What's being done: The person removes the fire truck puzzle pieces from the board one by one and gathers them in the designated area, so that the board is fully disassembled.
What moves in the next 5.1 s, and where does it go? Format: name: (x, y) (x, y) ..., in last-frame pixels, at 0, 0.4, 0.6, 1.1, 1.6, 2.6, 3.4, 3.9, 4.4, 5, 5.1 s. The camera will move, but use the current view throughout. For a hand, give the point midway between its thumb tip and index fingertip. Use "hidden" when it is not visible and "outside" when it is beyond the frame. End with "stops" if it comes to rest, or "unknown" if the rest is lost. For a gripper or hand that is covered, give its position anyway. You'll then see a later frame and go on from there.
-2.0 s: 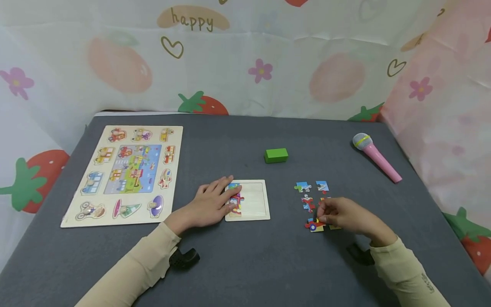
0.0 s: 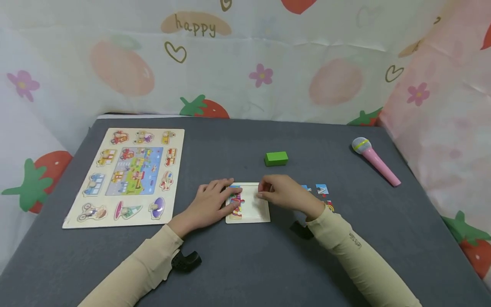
blue and green corner puzzle piece: (236, 189) (236, 189) (236, 189) (236, 189) (234, 190) (234, 190) (235, 190) (234, 190) (235, 189) (261, 179) (274, 184)
right hand: (255, 192) (238, 191) (235, 192) (236, 191) (235, 184) (236, 184) (238, 184) (239, 184) (238, 184) (262, 174) (271, 176)

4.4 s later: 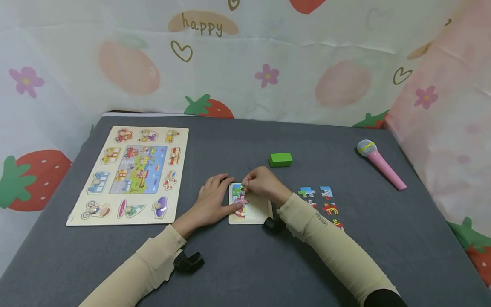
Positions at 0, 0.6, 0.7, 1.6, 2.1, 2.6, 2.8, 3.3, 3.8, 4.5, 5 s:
blue and green corner puzzle piece: (239, 190) (265, 181) (278, 186) (288, 194) stops
pink and red truck cab puzzle piece: (240, 201) (240, 201) (240, 201) (240, 201) (240, 201) (240, 201) (240, 201) (239, 202) (239, 203) (280, 190) (291, 209)
right hand: (242, 185) (266, 175) (275, 177) (286, 187) (284, 191) (253, 190) (243, 196) (241, 195) (240, 195) (276, 184) (288, 201)

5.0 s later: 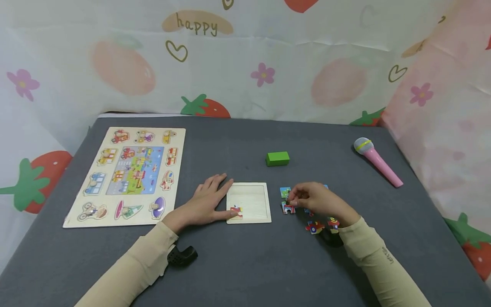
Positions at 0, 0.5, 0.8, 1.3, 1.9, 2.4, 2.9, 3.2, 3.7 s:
red and yellow truck bumper puzzle piece: (237, 213) (237, 213) (237, 213) (237, 213) (236, 212) (236, 212) (237, 212) (249, 208) (293, 223)
right hand: (285, 200) (286, 203) (287, 206) (271, 205) (236, 208) (236, 208) (238, 204) (249, 199) (289, 213)

